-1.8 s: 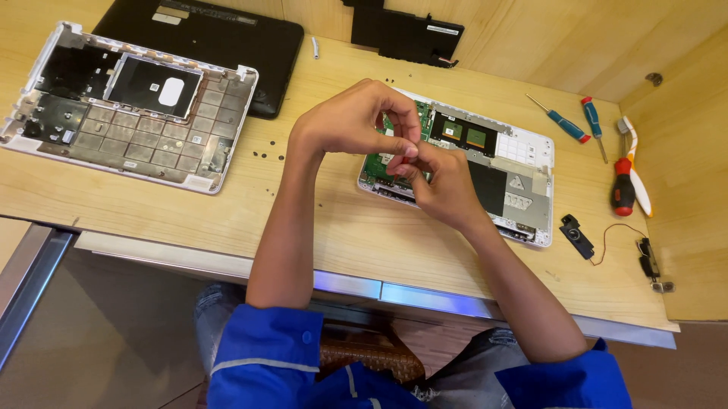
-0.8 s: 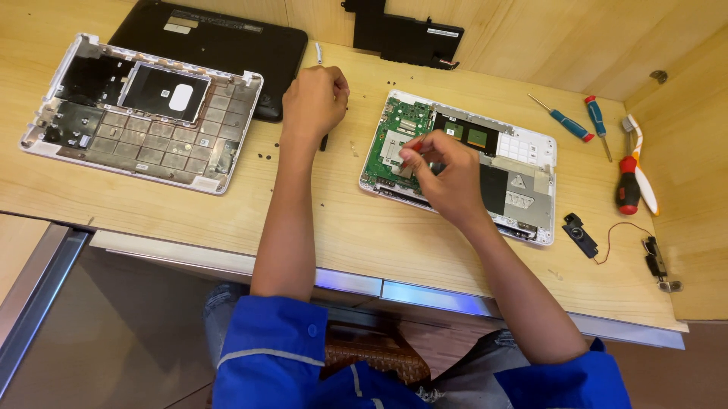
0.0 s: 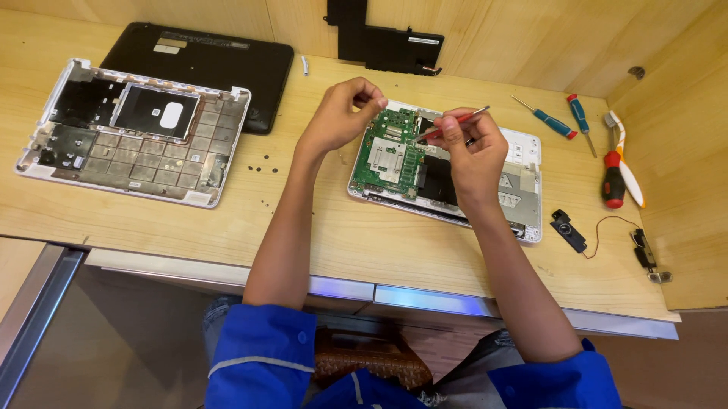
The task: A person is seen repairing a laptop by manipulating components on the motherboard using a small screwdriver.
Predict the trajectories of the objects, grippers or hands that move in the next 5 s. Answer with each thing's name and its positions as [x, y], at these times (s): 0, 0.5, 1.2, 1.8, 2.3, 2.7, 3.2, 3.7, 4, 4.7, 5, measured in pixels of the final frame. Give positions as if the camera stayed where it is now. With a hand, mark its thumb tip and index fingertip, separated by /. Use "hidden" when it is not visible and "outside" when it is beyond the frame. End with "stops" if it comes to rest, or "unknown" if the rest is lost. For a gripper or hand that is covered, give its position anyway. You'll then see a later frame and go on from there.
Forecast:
red precision screwdriver: [452, 123] [477, 111] [476, 113] [475, 114] [472, 117] [404, 150] [390, 155] [384, 160] stops
left hand: [381, 103]/[380, 101] [427, 105]/[429, 123] [426, 100]/[429, 122] [431, 100]/[431, 123] [430, 109]/[429, 129] [386, 98]/[390, 119] [392, 88]/[390, 117] [405, 97]/[396, 114] [412, 148]/[396, 141] [406, 155]/[397, 141] [394, 145]/[391, 145]
right hand: [448, 117]/[447, 116] [487, 107]/[484, 103] [481, 108]/[481, 105] [480, 111]/[480, 107] [469, 111]/[470, 109] [392, 154]/[399, 148] [380, 162]/[387, 163] [375, 166]/[382, 166] [372, 170]/[388, 164] [370, 170]/[389, 164] [365, 172]/[389, 170]

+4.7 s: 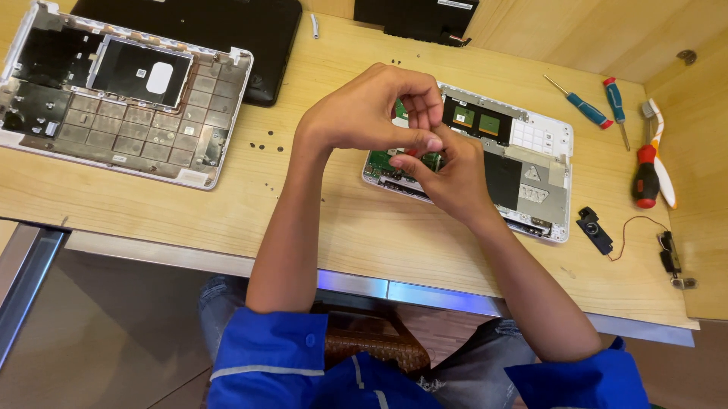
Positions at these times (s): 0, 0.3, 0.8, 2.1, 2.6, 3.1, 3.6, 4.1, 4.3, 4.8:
red precision screwdriver: [412, 153] [410, 154] [409, 152] [411, 150] [428, 165] [413, 159] [406, 153] [490, 109] [478, 109] [479, 108]
left hand: [440, 146]/[431, 129] [427, 134]/[423, 134] [433, 149]/[421, 132] [426, 145]/[429, 136] [430, 147]/[434, 135] [432, 150]/[430, 144] [389, 36]/[381, 58] [359, 81]/[362, 75] [359, 82]/[363, 79] [362, 80]/[357, 74]
right hand: [392, 158]/[413, 152] [386, 160]/[412, 159] [388, 156]/[410, 151] [393, 160]/[407, 150] [395, 159]/[417, 163] [406, 160]/[404, 157] [405, 159]/[394, 166] [477, 103]/[478, 95] [466, 110]/[467, 101] [468, 106]/[471, 100]

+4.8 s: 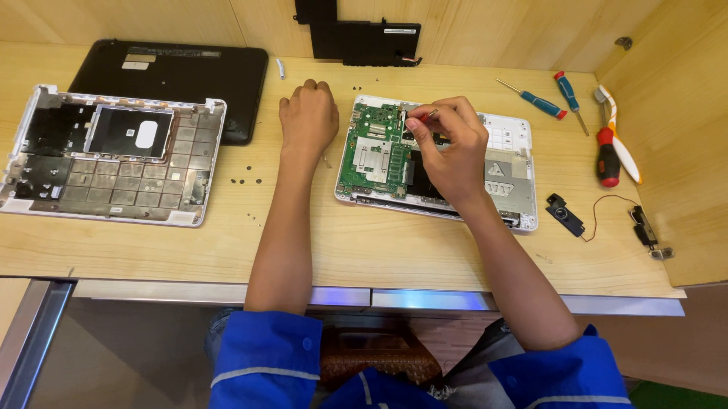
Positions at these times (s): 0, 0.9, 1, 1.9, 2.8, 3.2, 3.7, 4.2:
red precision screwdriver: [422, 118] [452, 92] [452, 94] [450, 99] [375, 153] [365, 160] [359, 166] [356, 161]
left hand: [328, 108]/[323, 104] [411, 87]/[396, 81] [416, 87]/[398, 81] [417, 91]/[397, 91] [327, 58]/[326, 69] [338, 61]/[334, 71] [383, 129]/[368, 120] [377, 147]/[355, 137]
right hand: [412, 117]/[413, 112] [471, 91]/[468, 84] [471, 93]/[467, 84] [464, 99]/[464, 91] [368, 156]/[376, 164] [358, 165]/[368, 171] [352, 170]/[362, 174] [352, 165]/[352, 167]

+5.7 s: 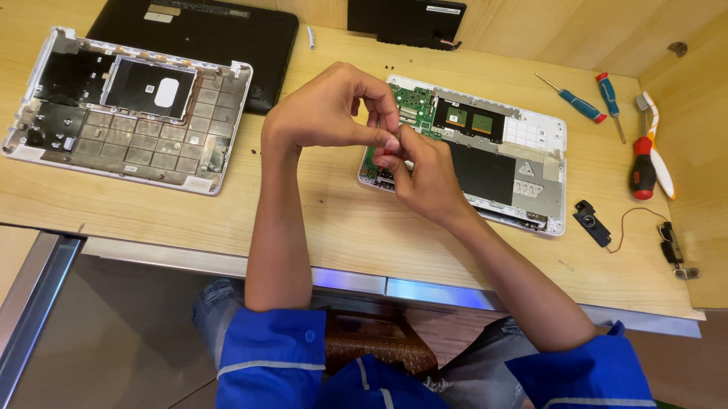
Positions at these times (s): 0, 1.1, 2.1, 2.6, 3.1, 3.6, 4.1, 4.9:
red precision screwdriver: [388, 152] [446, 108] [441, 116] [462, 105] [481, 92] [490, 87] [489, 95] [450, 136]
left hand: [396, 146]/[389, 136] [383, 83]/[377, 94] [316, 208]/[320, 204] [382, 137]/[376, 133] [437, 91]/[424, 86] [444, 89]/[429, 81] [443, 101]/[429, 93] [438, 106]/[424, 109]
right hand: [383, 153]/[393, 158] [440, 107]/[442, 110] [439, 113]/[436, 108] [457, 103]/[458, 100] [483, 87]/[481, 85] [493, 83]/[491, 80] [486, 92]/[486, 92] [442, 135]/[444, 140]

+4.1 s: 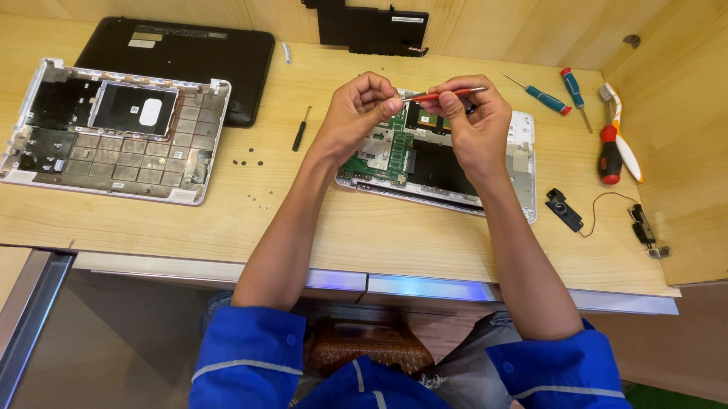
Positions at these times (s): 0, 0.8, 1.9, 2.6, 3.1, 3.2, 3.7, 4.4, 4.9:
red precision screwdriver: [444, 94] [414, 135] [400, 158] [397, 158] [397, 159] [396, 156] [397, 156] [395, 163] [394, 162]
left hand: [404, 103]/[392, 96] [401, 108]/[390, 112] [420, 155]/[413, 130] [412, 144]/[417, 126] [407, 144]/[410, 140] [409, 139]/[417, 137] [405, 144]/[412, 140] [418, 154]/[417, 137] [404, 152]/[409, 137]
right hand: [440, 92]/[441, 91] [406, 135]/[409, 139] [384, 167]/[394, 158] [391, 167]/[402, 162] [387, 170]/[385, 165] [383, 172]/[389, 160] [389, 161]/[384, 150] [382, 177]/[401, 164] [384, 173]/[383, 171]

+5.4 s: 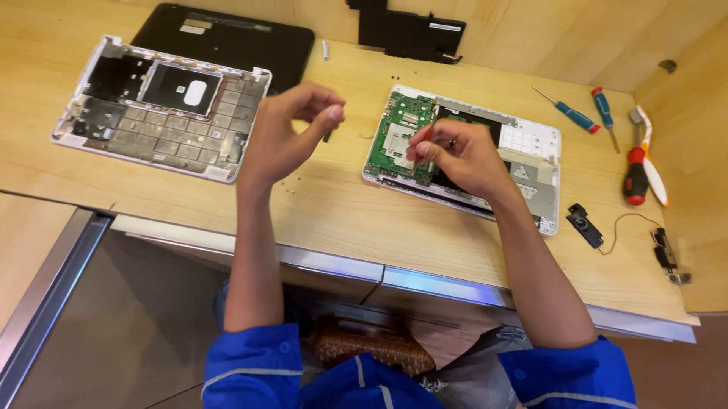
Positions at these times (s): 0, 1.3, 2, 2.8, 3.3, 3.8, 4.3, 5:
red precision screwdriver: [422, 141] [474, 96] [464, 103] [458, 113] [458, 107] [469, 110] [465, 119] [459, 122]
left hand: [345, 113]/[345, 105] [423, 93]/[425, 98] [416, 101]/[420, 114] [419, 109]/[421, 126] [418, 101]/[422, 120] [430, 129]/[426, 136] [429, 134]/[427, 141] [428, 137]/[426, 141]
right hand: [414, 146]/[410, 143] [481, 93]/[482, 87] [464, 100]/[464, 94] [454, 112]/[453, 111] [456, 106]/[456, 102] [466, 106]/[463, 109] [469, 116]/[459, 116] [460, 120]/[455, 121]

